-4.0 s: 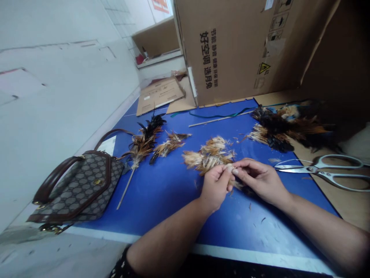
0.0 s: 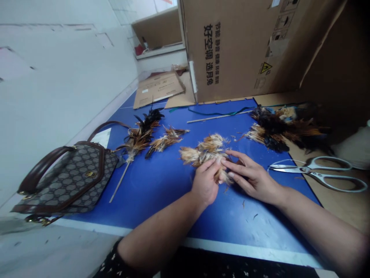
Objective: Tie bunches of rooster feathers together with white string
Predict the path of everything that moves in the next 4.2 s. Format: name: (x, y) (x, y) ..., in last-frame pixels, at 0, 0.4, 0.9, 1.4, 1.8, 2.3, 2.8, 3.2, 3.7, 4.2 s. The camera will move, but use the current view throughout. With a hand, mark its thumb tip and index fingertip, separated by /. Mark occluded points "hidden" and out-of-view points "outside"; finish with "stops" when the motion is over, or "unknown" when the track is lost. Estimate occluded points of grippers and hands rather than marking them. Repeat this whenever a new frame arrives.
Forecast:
small bunch of cream and tan feathers: (221, 167) (218, 165) (223, 167) (232, 173) (222, 166) (171, 138) (170, 137) (161, 137) (166, 137) (170, 138)
pile of cream and tan feathers: (205, 151) (205, 151) (205, 151) (205, 151) (205, 151) (205, 151) (204, 143) (199, 144) (208, 137) (207, 142)
left hand: (224, 159)/(223, 162) (221, 156)/(221, 158) (225, 159)/(228, 163) (235, 169)/(236, 176) (223, 158)/(223, 166) (170, 131)/(175, 138) (168, 131)/(175, 138) (159, 130)/(165, 137) unknown
right hand: (234, 175)/(222, 163) (249, 183)/(250, 187) (243, 181)/(247, 184) (238, 174)/(240, 177) (238, 174)/(237, 175) (237, 228)/(211, 208) (219, 164)/(207, 155) (210, 161)/(202, 159) (192, 148)/(189, 148) (189, 227)/(174, 209)

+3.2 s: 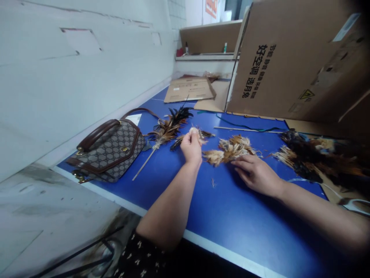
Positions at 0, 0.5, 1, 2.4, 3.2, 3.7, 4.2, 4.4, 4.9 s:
small bunch of cream and tan feathers: (195, 134) (198, 136) (200, 137) (205, 142) (206, 142) (208, 143) stops
silver scissors: (350, 203) (350, 203) (350, 203) (367, 222) outside outside stops
piece of white string: (294, 180) (294, 180) (294, 180) (294, 180) (294, 180) (294, 180) (264, 160) (270, 156) (270, 156)
right hand: (237, 170)/(228, 166) (218, 152)/(214, 152) (207, 228)/(194, 205) outside/(357, 211) outside (281, 209)/(295, 186) (271, 174)/(271, 159) (289, 243)/(273, 205) (251, 189)/(242, 175)

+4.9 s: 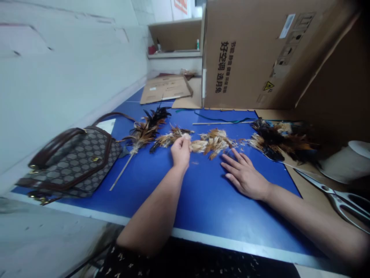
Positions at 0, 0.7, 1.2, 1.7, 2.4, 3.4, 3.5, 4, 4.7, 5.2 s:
small bunch of cream and tan feathers: (187, 139) (229, 168) (228, 173) (223, 163) (209, 150) (218, 158) (221, 159) (243, 163) (247, 163) (233, 158)
small tuft of brown feathers: hidden hidden hidden hidden (220, 136) (240, 161) (244, 163) (260, 161) (262, 163) (248, 165)
left hand: (190, 134)/(190, 141) (234, 162)/(229, 172) (236, 170)/(230, 177) (226, 159)/(223, 167) (212, 146)/(213, 148) (221, 152)/(219, 157) (226, 154)/(224, 159) (249, 161)/(248, 163) (255, 160)/(248, 158) (236, 151)/(233, 152)
right hand: (227, 176)/(220, 165) (236, 166)/(230, 157) (235, 166)/(229, 168) (228, 147)/(225, 147) (217, 138)/(219, 142) (241, 160)/(239, 154) (246, 162)/(244, 156) (261, 159)/(258, 155) (256, 160)/(250, 158) (248, 163)/(242, 162)

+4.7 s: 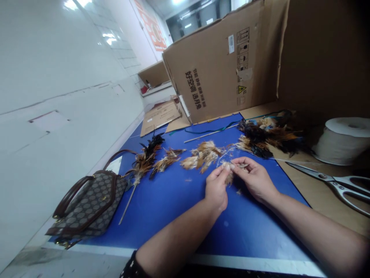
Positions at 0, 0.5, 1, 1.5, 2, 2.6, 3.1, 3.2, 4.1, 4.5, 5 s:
small bunch of cream and tan feathers: (227, 170) (216, 168) (216, 169) (222, 173) (225, 175) (220, 173) (212, 169) (212, 169) (221, 172) stops
small tuft of brown feathers: (240, 167) (230, 171) (231, 169) (229, 178) (231, 182) (230, 180) (229, 177) (228, 177) (232, 176) (230, 179) (229, 181)
left hand: (231, 166)/(230, 165) (215, 161)/(216, 162) (218, 163)/(220, 168) (224, 167)/(227, 175) (228, 172)/(233, 179) (222, 167)/(226, 173) (213, 162)/(215, 167) (211, 161)/(214, 166) (224, 167)/(225, 174) stops
right hand: (231, 166)/(232, 163) (226, 170)/(227, 169) (229, 165)/(228, 166) (225, 172)/(223, 163) (227, 175)/(222, 164) (225, 174)/(220, 167) (228, 170)/(225, 169) (228, 169)/(226, 168) (225, 174)/(227, 174) (225, 174)/(228, 180) (224, 174)/(230, 181)

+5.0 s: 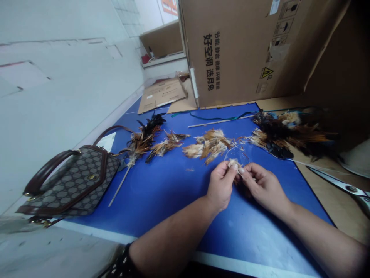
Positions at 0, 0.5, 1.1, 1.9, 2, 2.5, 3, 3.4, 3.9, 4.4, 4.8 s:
small bunch of cream and tan feathers: (234, 168) (238, 168) (226, 163) (247, 179) (247, 182) (245, 183) (240, 177) (242, 176) (244, 183) (238, 174) (238, 171)
small tuft of brown feathers: (243, 179) (246, 181) (249, 180) (262, 177) (262, 178) (262, 175) hidden hidden hidden hidden hidden
left hand: (238, 165)/(238, 168) (242, 166)/(241, 170) (230, 157)/(230, 159) (254, 178)/(252, 187) (255, 181)/(252, 190) (253, 178)/(249, 187) (249, 173)/(247, 181) (249, 174)/(246, 184) (254, 177)/(249, 187) (246, 169)/(244, 176) (244, 167)/(242, 172)
right hand: (239, 171)/(243, 179) (243, 166)/(245, 178) (241, 168)/(245, 178) (251, 182)/(237, 172) (252, 182)/(239, 175) (248, 173)/(244, 174) (247, 168)/(241, 165) (248, 172)/(240, 166) (249, 171)/(248, 177) (249, 172)/(239, 162) (253, 166)/(243, 154)

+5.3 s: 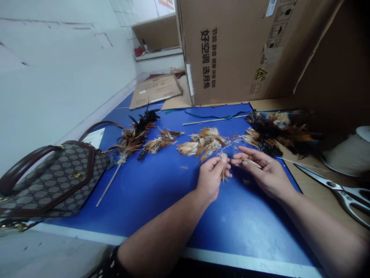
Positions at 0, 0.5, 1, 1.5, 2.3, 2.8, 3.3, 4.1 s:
small bunch of cream and tan feathers: (224, 163) (225, 162) (229, 165) (231, 167) (231, 169) (211, 154) (209, 154) (219, 159)
small tuft of brown feathers: (250, 163) (241, 161) (236, 166) (234, 172) (234, 174) hidden hidden hidden
left hand: (229, 156)/(229, 162) (228, 157)/(229, 161) (233, 161)/(234, 167) (233, 162)/(233, 169) (236, 165)/(236, 170) (213, 146)/(213, 150) (210, 145)/(210, 150) (223, 153)/(223, 159)
right hand: (244, 162)/(240, 149) (240, 162)/(240, 166) (236, 166)/(237, 171) (232, 169)/(235, 174) (234, 170)/(238, 184) (235, 168)/(238, 176) (231, 185)/(226, 189) (242, 161)/(241, 161)

